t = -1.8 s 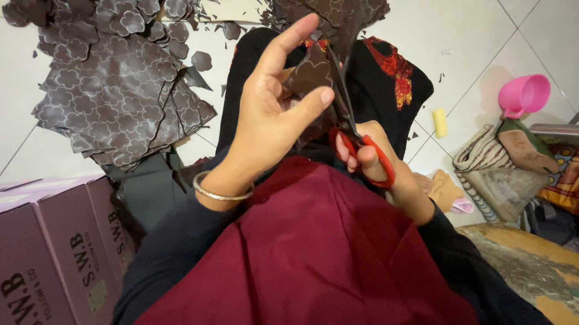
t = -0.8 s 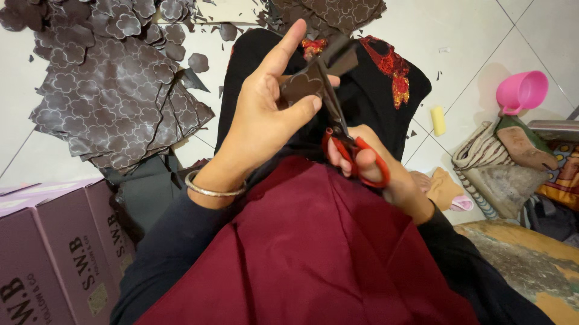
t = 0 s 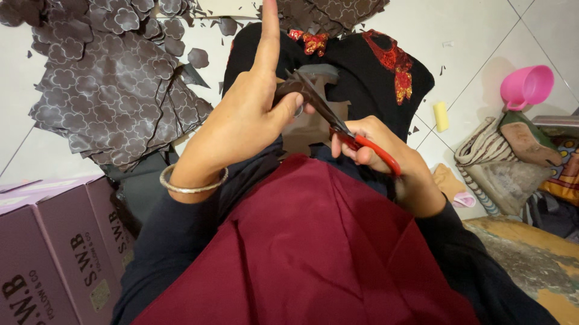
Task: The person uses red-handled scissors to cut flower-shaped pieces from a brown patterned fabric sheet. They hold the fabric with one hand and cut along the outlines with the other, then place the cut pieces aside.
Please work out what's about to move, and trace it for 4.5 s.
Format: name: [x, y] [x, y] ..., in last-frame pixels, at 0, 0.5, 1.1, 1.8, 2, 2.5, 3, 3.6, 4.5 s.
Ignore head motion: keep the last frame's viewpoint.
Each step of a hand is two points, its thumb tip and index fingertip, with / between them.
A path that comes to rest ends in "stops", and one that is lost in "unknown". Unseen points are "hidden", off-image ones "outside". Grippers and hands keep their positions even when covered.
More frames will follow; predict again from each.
red-handled scissors: [346, 134] [344, 134] [343, 134] [362, 101] [369, 100] [369, 100] [369, 105] [398, 102] [371, 87]
brown flower-patterned fabric sheet: [310, 125] [310, 125] [310, 125] [310, 125] [310, 125] [310, 125] [322, 106] [344, 87] [328, 96]
small brown fabric flower piece: [294, 91] [292, 92] [290, 91] [218, 44] hidden hidden hidden hidden hidden
left hand: [296, 98]/outside [296, 98]/outside [293, 97]/[269, 0] [221, 24]/[220, 9] outside [310, 138]/[289, 76] [289, 98]/[288, 89] [293, 93]/[290, 63] [277, 91]/[275, 85]
right hand: [368, 156]/[342, 154] [370, 158]/[349, 157] [370, 154]/[350, 158] [379, 119]/[352, 134] [383, 119]/[359, 133] [369, 115]/[357, 125] [345, 119]/[352, 122] [359, 125]/[352, 118] [338, 87]/[340, 91]

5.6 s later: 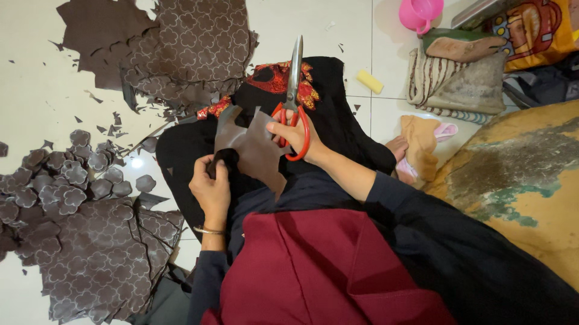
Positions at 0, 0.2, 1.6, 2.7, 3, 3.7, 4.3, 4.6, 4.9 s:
red-handled scissors: [291, 104] [290, 104] [314, 81] [302, 80] [296, 81] [284, 137] [277, 168] [260, 168] [253, 167]
brown flower-patterned fabric sheet: [251, 147] [251, 148] [241, 135] [187, 175] [208, 159] [144, 172] [144, 179] [163, 182] [160, 191]
left hand: [220, 160]/[214, 157] [219, 161]/[217, 156] [178, 174]/[167, 168] [211, 175]/[213, 132] [240, 164]/[245, 149] [189, 159]/[219, 148] [192, 170]/[194, 145] [213, 163]/[247, 152] [221, 161]/[256, 169]
right hand: [268, 124]/[273, 126] [268, 125]/[272, 126] [288, 111]/[289, 105] [269, 118]/[275, 107] [266, 121]/[274, 108] [286, 165]/[277, 157] [288, 198]/[275, 186] [275, 195]/[256, 186] [280, 194]/[262, 185]

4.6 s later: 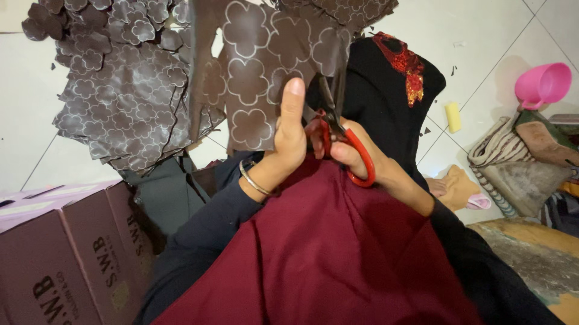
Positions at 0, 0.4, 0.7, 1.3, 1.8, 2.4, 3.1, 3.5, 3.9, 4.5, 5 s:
brown flower-patterned fabric sheet: [258, 70] [263, 75] [258, 84] [259, 86] [259, 89] [260, 91] [261, 96] [260, 95] [259, 93] [265, 93] [268, 94]
left hand: [290, 89]/[319, 101] [304, 91]/[323, 120] [308, 93]/[326, 126] [311, 92]/[327, 128] [309, 93]/[324, 128] [310, 97]/[323, 132] [312, 99]/[325, 134] [312, 99]/[325, 134] [314, 99]/[327, 134] stops
right hand: [338, 153]/[310, 136] [348, 154]/[315, 138] [347, 148]/[319, 133] [360, 149]/[327, 125] [365, 152]/[320, 133] [361, 146]/[319, 133] [368, 149]/[313, 142] [367, 147]/[324, 152] [369, 139]/[327, 155] [373, 139]/[313, 153] [373, 133]/[323, 154]

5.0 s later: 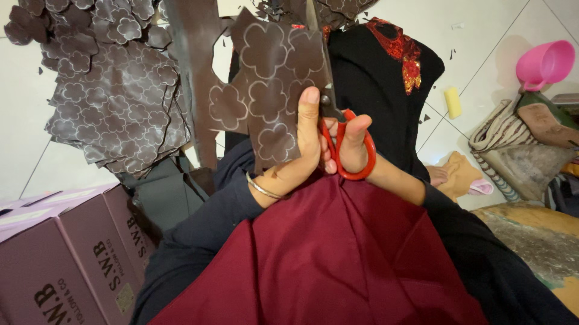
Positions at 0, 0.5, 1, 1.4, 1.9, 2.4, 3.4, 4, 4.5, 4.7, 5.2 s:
red-handled scissors: [329, 103] [365, 84] [395, 77] [397, 74] [427, 69] [417, 75] [359, 93] [339, 106] [340, 109] [338, 110] [349, 116]
brown flower-patterned fabric sheet: [261, 88] [261, 53] [302, 79] [311, 87] [245, 71] [244, 45] [227, 56] stops
small brown fabric flower piece: hidden hidden hidden hidden [291, 70] [291, 70] [311, 75] [310, 80] [311, 85] [310, 85] [304, 85]
left hand: [312, 90]/[326, 129] [294, 87]/[303, 84] [293, 116]/[306, 85] [301, 109]/[300, 49] [238, 72]/[176, 23] [294, 79]/[275, 53] [319, 84]/[320, 78] [322, 88]/[320, 90] [325, 90]/[325, 94] [324, 90]/[325, 94] [319, 93]/[317, 92]
right hand: [371, 123]/[321, 147] [378, 108]/[336, 107] [386, 100]/[357, 85] [358, 98]/[354, 94] [394, 84]/[386, 82] [385, 92]/[378, 90] [350, 125]/[329, 107] [364, 147]/[322, 127] [377, 153]/[324, 131] [380, 149]/[321, 126] [389, 142]/[346, 126]

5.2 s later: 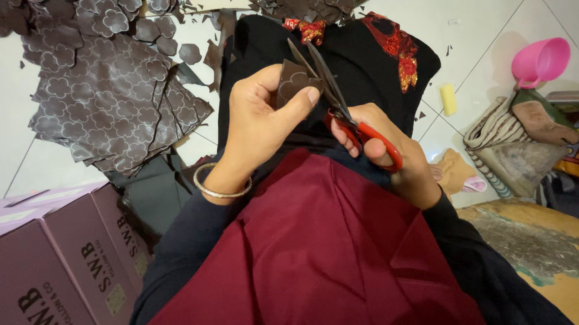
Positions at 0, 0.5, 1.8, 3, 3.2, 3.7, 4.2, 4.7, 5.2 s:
small brown fabric flower piece: [298, 82] [304, 77] [303, 78] [306, 71] [303, 71] [309, 77] [308, 80] stops
left hand: [313, 90]/[312, 89] [315, 89]/[312, 90] [315, 84]/[311, 89] [319, 80]/[313, 79] [316, 78]/[311, 75] [314, 89]/[315, 85] [313, 93]/[309, 96] [316, 90]/[313, 92] [318, 91]/[315, 98]
right hand: [384, 142]/[341, 124] [377, 152]/[317, 123] [388, 133]/[343, 119] [370, 154]/[334, 144] [350, 132]/[335, 138] [374, 155]/[322, 126] [385, 161]/[317, 137] [388, 139]/[338, 132] [394, 145]/[343, 128]

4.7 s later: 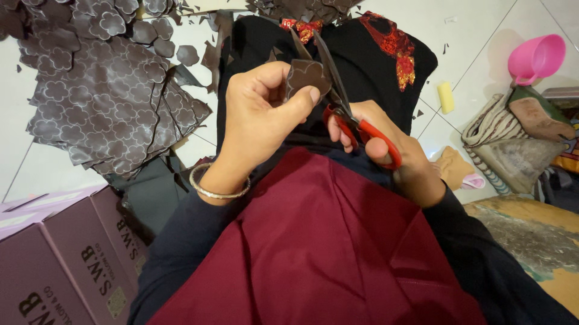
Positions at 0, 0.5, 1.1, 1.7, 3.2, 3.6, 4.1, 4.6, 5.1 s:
red-handled scissors: [346, 112] [346, 114] [346, 109] [342, 109] [344, 110] [344, 111] [343, 112] [342, 111] [355, 92]
small brown fabric flower piece: [308, 79] [309, 82] [305, 76] [304, 77] [307, 83] [307, 85] [305, 86] [303, 85] [292, 63]
left hand: [314, 90]/[311, 93] [316, 91]/[313, 98] [317, 79]/[314, 87] [318, 80]/[314, 86] [316, 89]/[309, 91] [316, 90]/[310, 92] [315, 90]/[308, 91] [312, 90]/[306, 90] [300, 74]/[302, 65]
right hand: [386, 138]/[336, 131] [393, 143]/[341, 128] [380, 148]/[333, 120] [383, 151]/[340, 142] [380, 142]/[323, 132] [384, 145]/[350, 141] [386, 146]/[337, 139] [386, 146]/[347, 142] [377, 130]/[338, 113]

